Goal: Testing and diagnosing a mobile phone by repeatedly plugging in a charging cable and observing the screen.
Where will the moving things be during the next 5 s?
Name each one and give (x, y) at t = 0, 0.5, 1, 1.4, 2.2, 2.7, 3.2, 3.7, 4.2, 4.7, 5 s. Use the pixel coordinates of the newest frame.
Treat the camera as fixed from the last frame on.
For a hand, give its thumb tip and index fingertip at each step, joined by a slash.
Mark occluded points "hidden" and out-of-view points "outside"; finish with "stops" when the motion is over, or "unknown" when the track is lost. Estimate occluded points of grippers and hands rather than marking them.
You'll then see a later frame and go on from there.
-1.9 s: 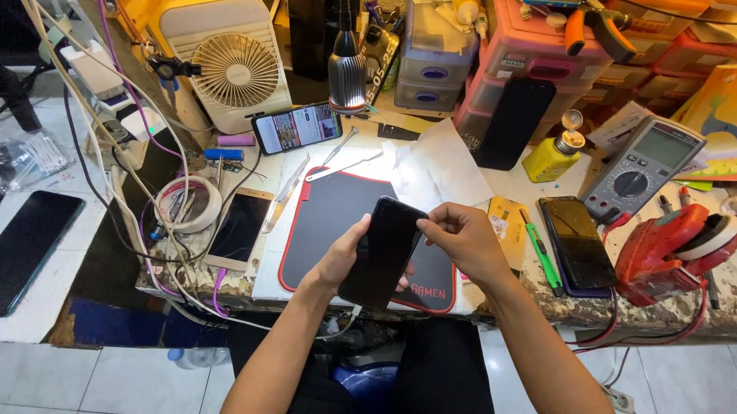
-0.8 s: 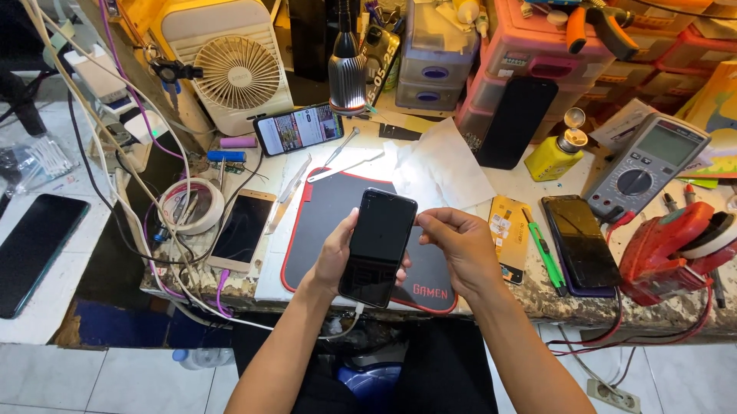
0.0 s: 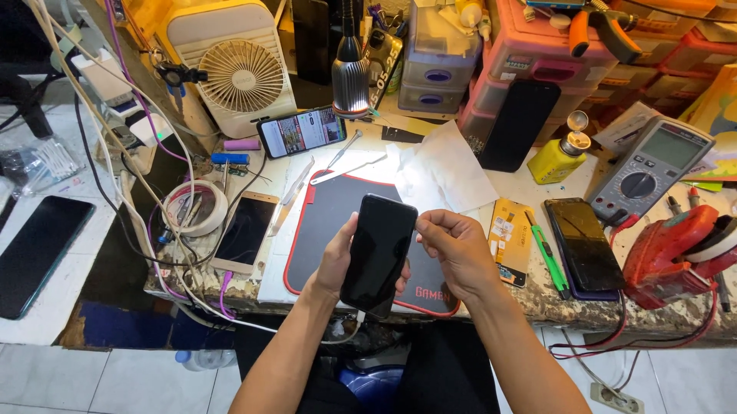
black smartphone: (379, 254) (378, 258) (373, 249) (376, 249) (363, 250) (320, 234) (336, 232) (365, 215) (370, 218) (362, 217) (362, 218)
white charging cable: (327, 343) (322, 347) (329, 337) (333, 336) (326, 347) (274, 331) (308, 347) (326, 322) (336, 327) (328, 328) (328, 329)
left hand: (356, 214)/(409, 245) (358, 214)/(408, 252) (346, 217)/(399, 231) (349, 216)/(402, 230) (347, 212)/(376, 249) (325, 215)/(350, 213) (318, 204)/(356, 217) (331, 188)/(383, 199) (335, 191)/(386, 195) (329, 193)/(368, 190) (332, 194)/(368, 191)
right hand: (421, 221)/(416, 221) (409, 223)/(401, 226) (411, 206)/(404, 206) (410, 205)/(393, 213) (367, 226)/(369, 198) (311, 212)/(334, 181) (340, 207)/(338, 175) (734, 310)/(733, 303) (717, 278)/(707, 283) (701, 288)/(691, 292) (696, 308)/(698, 307)

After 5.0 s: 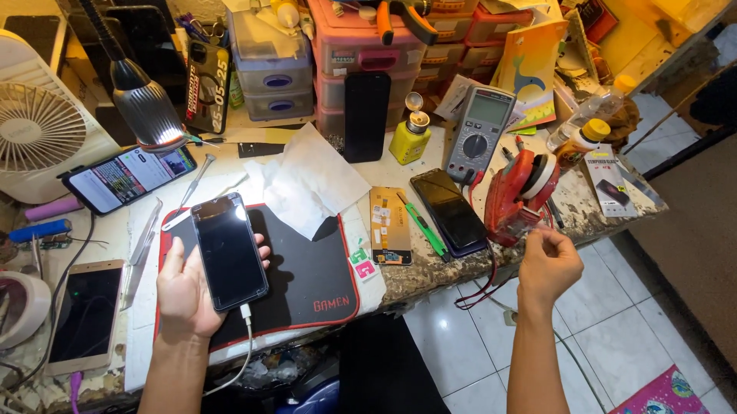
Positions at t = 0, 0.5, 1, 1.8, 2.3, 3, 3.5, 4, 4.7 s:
black smartphone: (229, 252) (246, 263) (263, 256) (242, 265) (224, 257) (219, 259) (215, 259) (199, 267) (204, 265)
white charging cable: (221, 388) (214, 398) (240, 376) (217, 387) (211, 385) (210, 390) (213, 390) (199, 400) (204, 397)
left hand: (179, 237)/(228, 220) (201, 240)/(242, 229) (217, 232)/(250, 225) (203, 245)/(244, 231) (191, 245)/(223, 224) (186, 246)/(217, 225) (181, 244)/(222, 230) (208, 253)/(214, 261) (166, 248)/(213, 241)
right hand: (535, 234)/(535, 233) (305, 299)/(302, 306) (272, 304)/(277, 313) (271, 304)/(279, 310) (268, 282)/(265, 286) (256, 287)/(254, 288) (263, 282)/(259, 280) (260, 288)/(263, 291) (253, 298)/(258, 298)

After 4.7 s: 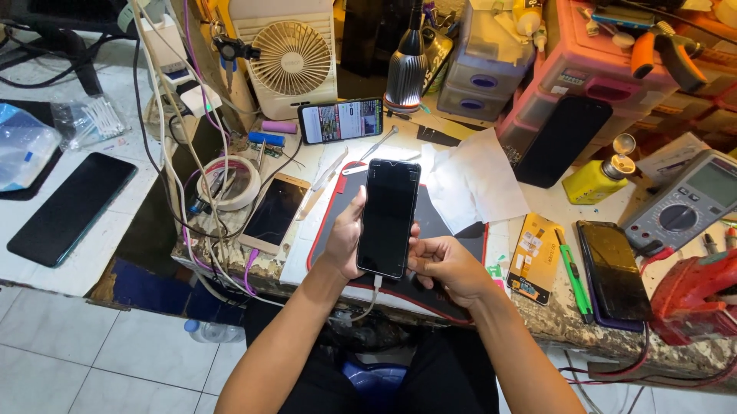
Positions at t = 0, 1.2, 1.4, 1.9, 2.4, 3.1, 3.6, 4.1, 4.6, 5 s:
black smartphone: (388, 219) (393, 223) (391, 225) (385, 212) (388, 215) (395, 222) (419, 234) (399, 219) (395, 216) (393, 216)
white charging cable: (349, 321) (346, 328) (344, 332) (346, 320) (355, 318) (361, 320) (361, 331) (361, 318) stops
left hand: (366, 192)/(405, 203) (380, 195)/(417, 209) (376, 193)/(412, 218) (357, 185)/(403, 200) (358, 188)/(409, 200) (365, 193)/(412, 202) (383, 197)/(427, 196) (370, 191)/(428, 212) (368, 190)/(423, 206) (365, 189)/(422, 206)
right hand: (402, 263)/(406, 265) (396, 264)/(402, 268) (384, 266)/(395, 273) (434, 250)/(401, 253) (457, 236)/(403, 250) (472, 235)/(400, 255) (493, 208)/(446, 204) outside outside outside

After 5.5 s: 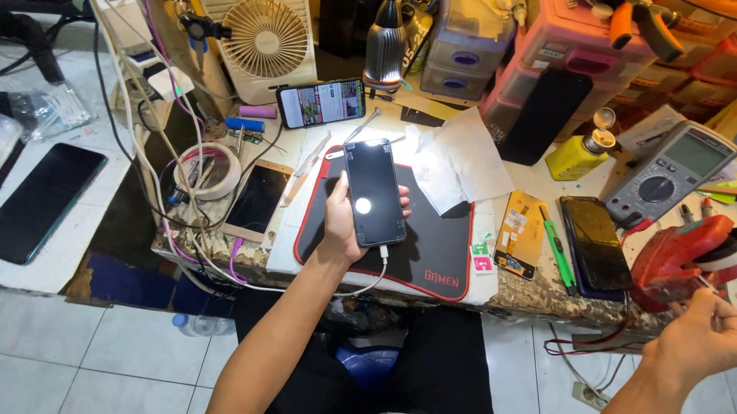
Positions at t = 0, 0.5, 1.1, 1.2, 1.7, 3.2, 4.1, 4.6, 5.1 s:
black smartphone: (374, 192) (364, 191) (360, 196) (371, 210) (389, 218) (392, 216) (372, 210) stops
white charging cable: (350, 294) (347, 293) (318, 314) (311, 327) (322, 313) (321, 304) (330, 309) (320, 311) (333, 299)
left hand: (343, 170)/(399, 181) (328, 169)/(379, 170) (328, 160)/(386, 182) (331, 164)/(392, 183) (354, 172)/(416, 208) (360, 177)/(408, 183) (371, 195)/(372, 165) (392, 217)/(370, 160) (394, 221)/(370, 175)
right hand: (705, 292)/(699, 303) (698, 307)/(670, 319) (416, 240)/(415, 219) (432, 224)/(427, 200) (441, 214)/(442, 184) (400, 230)/(399, 236) (405, 219)/(393, 210) (404, 228)/(391, 205) (398, 221)/(397, 210)

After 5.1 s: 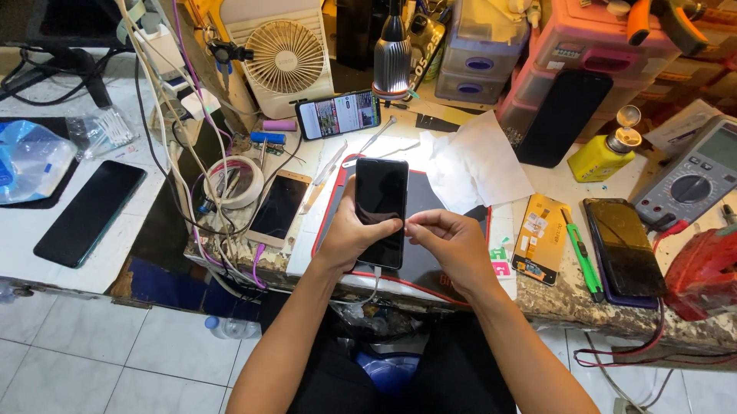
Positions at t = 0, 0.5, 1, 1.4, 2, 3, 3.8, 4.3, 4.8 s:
black smartphone: (379, 214) (380, 215) (380, 215) (382, 219) (404, 237) (412, 243) (375, 213) (419, 241) (456, 222)
white charging cable: (346, 305) (347, 305) (345, 307) (348, 312) (356, 338) (340, 235) (306, 183) (300, 215) (330, 178)
left hand: (405, 228)/(381, 184) (403, 230)/(380, 182) (401, 232)/(377, 173) (402, 239)/(382, 178) (416, 252)/(421, 196) (357, 222)/(359, 202) (366, 203)/(353, 185) (415, 256)/(382, 216) (447, 241)/(415, 199)
right hand: (409, 228)/(408, 218) (404, 223)/(401, 221) (404, 224)/(401, 223) (405, 228)/(403, 227) (404, 250)/(403, 217) (473, 240)/(438, 234) (448, 258)/(431, 254) (477, 242)/(469, 246) (500, 241)/(490, 229)

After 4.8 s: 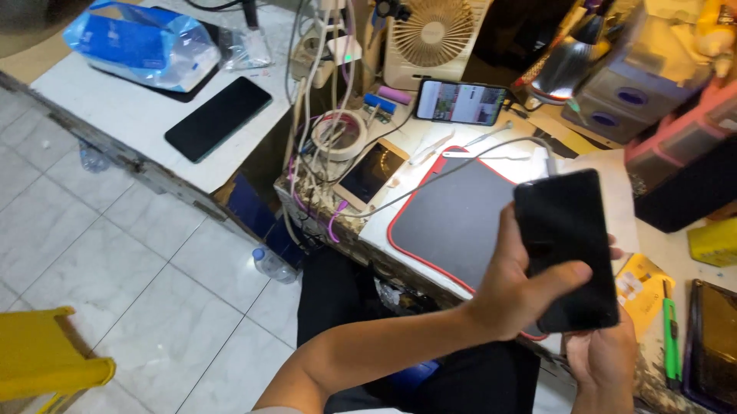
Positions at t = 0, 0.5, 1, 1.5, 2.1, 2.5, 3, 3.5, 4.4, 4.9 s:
black smartphone: (567, 251) (463, 212) (498, 214) (503, 217) (511, 254) (498, 258) stops
white charging cable: (466, 161) (424, 164) (447, 164) (449, 171) (476, 178) (465, 184) stops
left hand: (579, 268)/(550, 213) (454, 205)/(457, 182) (495, 201)/(498, 179) (494, 202)/(505, 184) (505, 223)/(529, 215) (488, 224)/(511, 223) (495, 219)/(527, 223) (493, 216)/(525, 219) (486, 219)/(510, 217) (493, 219)/(518, 219)
right hand: (596, 287)/(587, 272) outside outside outside (571, 294)/(561, 306) (524, 273)/(522, 286) (573, 291)/(536, 274) (586, 297)/(527, 263) (523, 263)/(521, 280) (517, 264)/(520, 280)

